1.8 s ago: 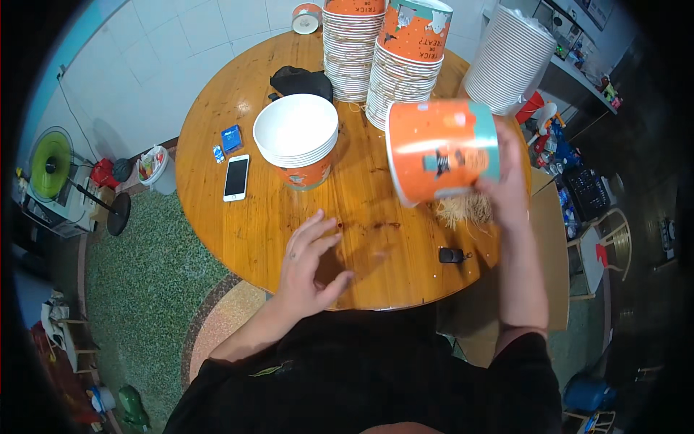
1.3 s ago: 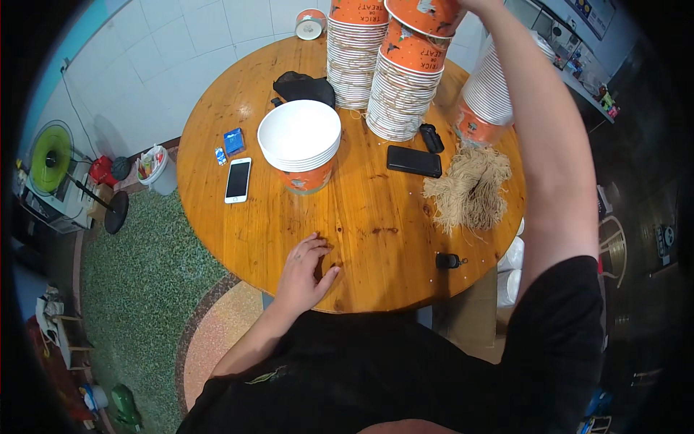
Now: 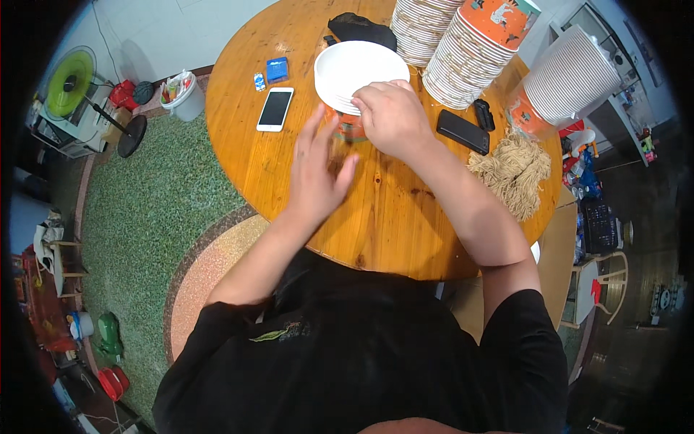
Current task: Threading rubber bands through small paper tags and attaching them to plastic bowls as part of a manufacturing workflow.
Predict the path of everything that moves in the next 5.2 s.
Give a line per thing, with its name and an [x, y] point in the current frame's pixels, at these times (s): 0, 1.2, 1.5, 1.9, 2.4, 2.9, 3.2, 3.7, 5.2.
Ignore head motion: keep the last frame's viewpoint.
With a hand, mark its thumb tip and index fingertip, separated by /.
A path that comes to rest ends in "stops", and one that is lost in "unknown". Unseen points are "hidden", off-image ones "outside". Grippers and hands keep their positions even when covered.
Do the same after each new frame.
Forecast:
orange Halloween paper bucket: [360, 74] [389, 48] [438, 115] [399, 185] [396, 182] [392, 168] stops
left hand: [353, 160]/[338, 123] [359, 130]/[339, 99] [350, 106]/[334, 73] [374, 225]/[376, 185] [387, 237]/[391, 224] [387, 219]/[389, 209] [386, 215]/[386, 204] [382, 215]/[385, 199] [389, 254]/[384, 257]
right hand: [361, 102]/[360, 102] [392, 72]/[398, 69] [448, 171]/[452, 167] [400, 236]/[406, 228] [416, 225]/[439, 201] [484, 215]/[489, 217] [485, 213]/[489, 217] [490, 215]/[492, 217] [397, 258]/[403, 241]

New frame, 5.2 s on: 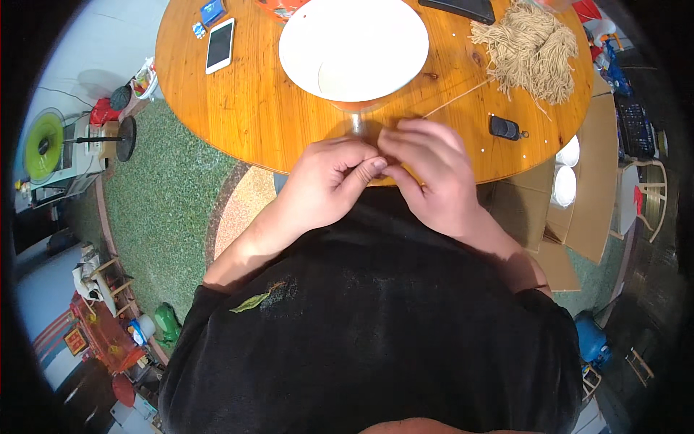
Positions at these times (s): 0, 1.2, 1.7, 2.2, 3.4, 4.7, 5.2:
orange Halloween paper bucket: [354, 49] [363, 61] [348, 54] [347, 49] [302, 28] [359, 49] [362, 51]
piece of tan twine: [447, 103] [448, 103] [438, 108] [439, 116] [472, 101] [459, 123] [462, 121]
left hand: [381, 161]/[379, 166] [371, 90]/[367, 80] [368, 111]/[364, 94] [373, 110]/[366, 92] [383, 289]/[405, 112] [375, 107]/[381, 80] [374, 109]/[381, 87]
right hand: [395, 164]/[394, 140] [410, 106]/[414, 103] [402, 112]/[405, 109] [399, 120]/[402, 116] [412, 127]/[410, 124] [389, 109]/[380, 110] [387, 105]/[377, 107]

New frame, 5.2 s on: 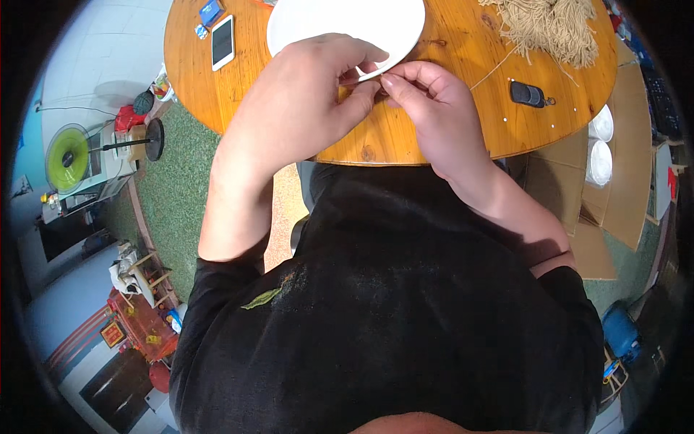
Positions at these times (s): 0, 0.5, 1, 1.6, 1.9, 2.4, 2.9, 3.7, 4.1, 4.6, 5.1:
orange Halloween paper bucket: [347, 24] [343, 21] [350, 28] [354, 20] [357, 19] [364, 26] stops
piece of tan twine: [473, 86] [474, 81] [404, 76] [417, 77] [429, 66] [416, 48] [415, 51] [409, 60] [416, 67] [415, 67] [408, 70]
left hand: [369, 82]/[374, 57] [372, 65]/[378, 60] [354, 44]/[358, 41] [390, 64]/[398, 51] [389, 72]/[401, 44] [394, 70]/[395, 46] [391, 61]/[389, 23] [410, 75]/[413, 49] [402, 80]/[402, 57] [399, 80]/[402, 69] [385, 73]/[384, 66]
right hand: [386, 76]/[378, 80] [388, 75]/[382, 79] [405, 89]/[403, 91] [415, 84]/[416, 84] [428, 72]/[427, 68] [409, 51]/[407, 47] [420, 80]/[428, 73] [415, 70]/[420, 69] [423, 72]/[413, 71] [425, 73]/[416, 72] [411, 87]/[418, 79]

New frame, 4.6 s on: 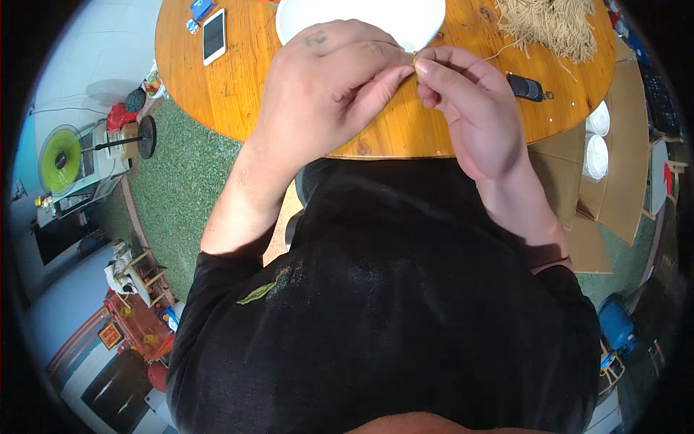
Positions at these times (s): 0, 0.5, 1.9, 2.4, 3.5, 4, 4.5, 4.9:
orange Halloween paper bucket: [361, 15] [364, 16] [359, 26] [367, 27] [366, 34] [375, 37] [375, 43] [359, 63]
piece of tan twine: [414, 58] [407, 61] [405, 54] [423, 61] [426, 51] [428, 70] [426, 91] [464, 67]
left hand: [398, 71]/[401, 60] [383, 64]/[383, 56] [395, 90]/[400, 84] [406, 86]/[406, 78] [394, 78]/[397, 51] [405, 84]/[413, 59] [410, 96]/[422, 75] [441, 83]/[473, 71]
right hand: [425, 64]/[415, 63] [409, 78]/[417, 70] [413, 71]/[411, 37] [413, 96]/[422, 86] [418, 108]/[419, 105] [427, 101]/[423, 93] [434, 90]/[424, 90] [438, 95]/[426, 92]

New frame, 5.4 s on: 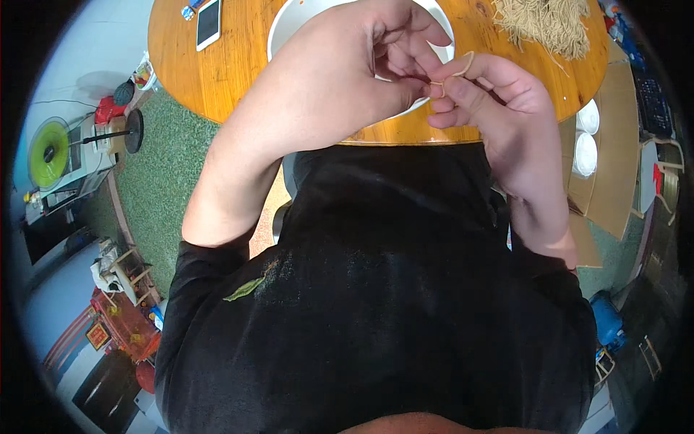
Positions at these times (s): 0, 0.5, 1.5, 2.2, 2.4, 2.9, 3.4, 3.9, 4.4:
orange Halloween paper bucket: [361, 41] [362, 49] [352, 55] [349, 55] [351, 55] [350, 53] [345, 54] [345, 54] [358, 54]
piece of tan twine: [464, 67] [464, 84] [458, 90] [455, 80] [458, 81] [453, 75] [434, 85] [426, 82] [441, 72]
left hand: [420, 92]/[442, 51] [427, 96]/[437, 64] [419, 95]/[426, 71] [416, 91]/[423, 70] [420, 92]/[423, 71] [421, 99]/[426, 78] [439, 94]/[444, 80] [429, 97]/[428, 83] [435, 76]/[436, 40]
right hand: [449, 81]/[434, 80] [454, 100]/[446, 94] [445, 109]/[450, 96] [450, 96]/[453, 78] [452, 95]/[457, 77] [449, 90]/[456, 71] [449, 91]/[457, 69] [427, 105]/[429, 90] [438, 97]/[435, 86]

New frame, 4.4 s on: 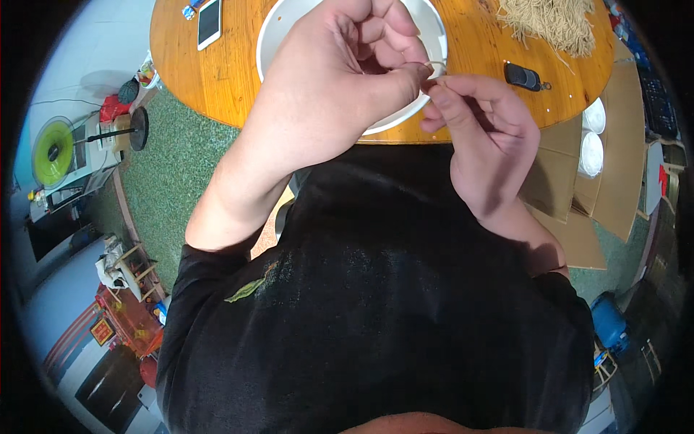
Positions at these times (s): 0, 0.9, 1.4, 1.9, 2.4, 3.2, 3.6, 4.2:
orange Halloween paper bucket: [352, 52] [365, 37] [361, 42] [363, 46] [356, 47] [354, 58] stops
piece of tan twine: [439, 68] [479, 62] [465, 67] [469, 79] [462, 82] [466, 101] [462, 104] [457, 94]
left hand: [432, 72]/[431, 35] [462, 71]/[480, 35] [431, 91]/[446, 52] [428, 94]/[433, 58] [434, 88]/[430, 58] [430, 108]/[430, 87] [429, 101]/[434, 89] [420, 86]/[419, 81]
right hand: [436, 95]/[434, 83] [450, 75]/[439, 71] [462, 76]/[445, 67] [454, 97]/[446, 87] [454, 99]/[459, 88] [443, 99]/[456, 98] [438, 104]/[449, 99] [439, 103]/[455, 92]

